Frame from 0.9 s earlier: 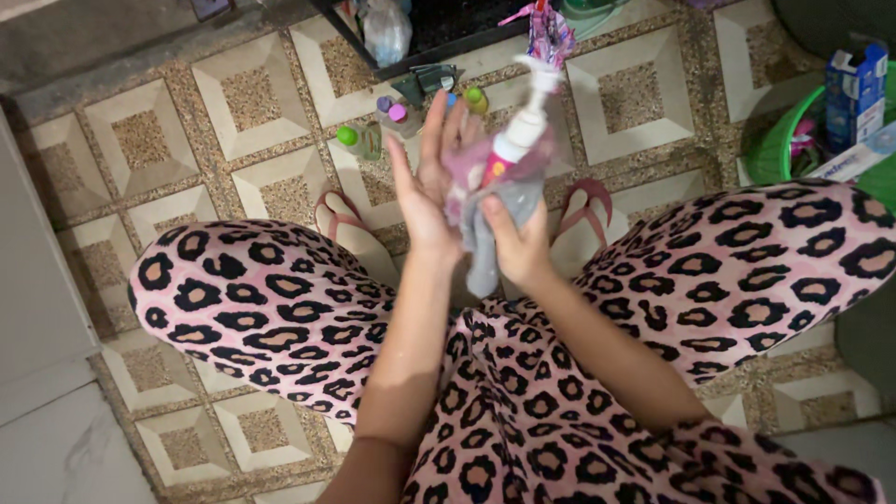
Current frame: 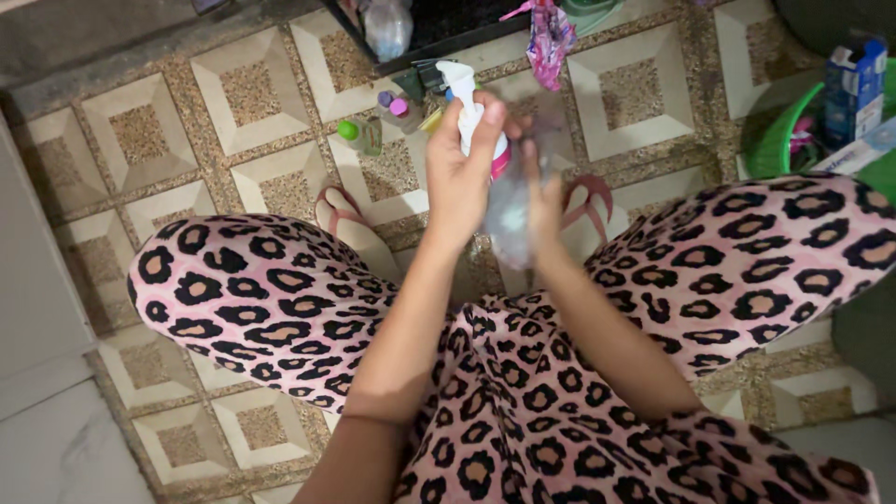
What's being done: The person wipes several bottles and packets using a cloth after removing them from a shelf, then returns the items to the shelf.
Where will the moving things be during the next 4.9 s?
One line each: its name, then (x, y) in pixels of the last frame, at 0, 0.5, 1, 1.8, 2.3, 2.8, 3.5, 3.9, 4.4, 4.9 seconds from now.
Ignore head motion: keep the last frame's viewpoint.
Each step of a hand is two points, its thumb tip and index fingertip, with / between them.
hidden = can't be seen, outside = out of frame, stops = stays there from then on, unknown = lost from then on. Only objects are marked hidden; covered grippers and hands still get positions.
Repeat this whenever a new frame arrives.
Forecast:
pink and white pump bottle: (487, 146) (479, 165) (461, 14) hidden hidden hidden hidden hidden hidden hidden
gray and pink cloth: (515, 210) (523, 193) (557, 166) (527, 160) (528, 162) (560, 150) (483, 131) (489, 168) (501, 179) (491, 150)
clear bottle with green cap: (363, 136) (363, 136) (363, 136) (363, 136) (363, 136) (363, 136) (375, 138) (465, 176) (448, 178) (478, 209)
left hand: (494, 113)/(498, 102) (479, 147)/(476, 142) (475, 17)/outside outside outside (446, 129)/(425, 113) (350, 117)/(325, 91) (454, 162)/(441, 127) (462, 173)/(451, 147) (508, 223)/(493, 173)
right hand: (529, 146)/(510, 158) (546, 144)/(519, 156) (598, 135)/(588, 156) (548, 145)/(533, 179) (552, 147)/(535, 170) (555, 175)/(549, 174) (476, 186)/(487, 171) (482, 129)/(482, 156) (490, 156)/(482, 165) (496, 170)/(500, 149)

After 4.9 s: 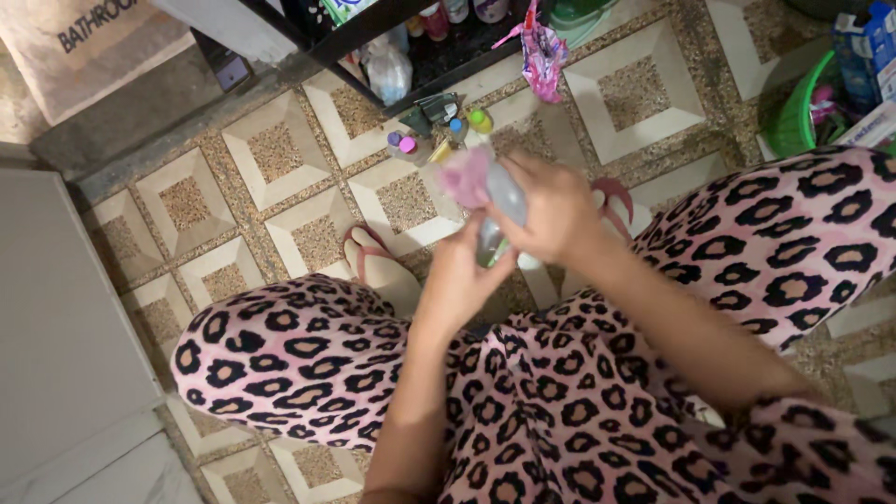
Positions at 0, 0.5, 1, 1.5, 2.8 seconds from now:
gray and pink cloth: (484, 185) (501, 196) (534, 241) (563, 224) (535, 240)
clear bottle with green cap: (489, 235) (466, 196) (493, 260) (526, 231) (510, 211)
left hand: (511, 250)/(491, 204) (441, 191)/(448, 201) (469, 223)/(495, 236) (522, 299)/(550, 260) (512, 283)/(511, 237)
right hand: (490, 203)/(493, 182) (477, 231)/(471, 221) (490, 206)/(484, 188) (527, 183)/(524, 154) (508, 203)/(490, 176)

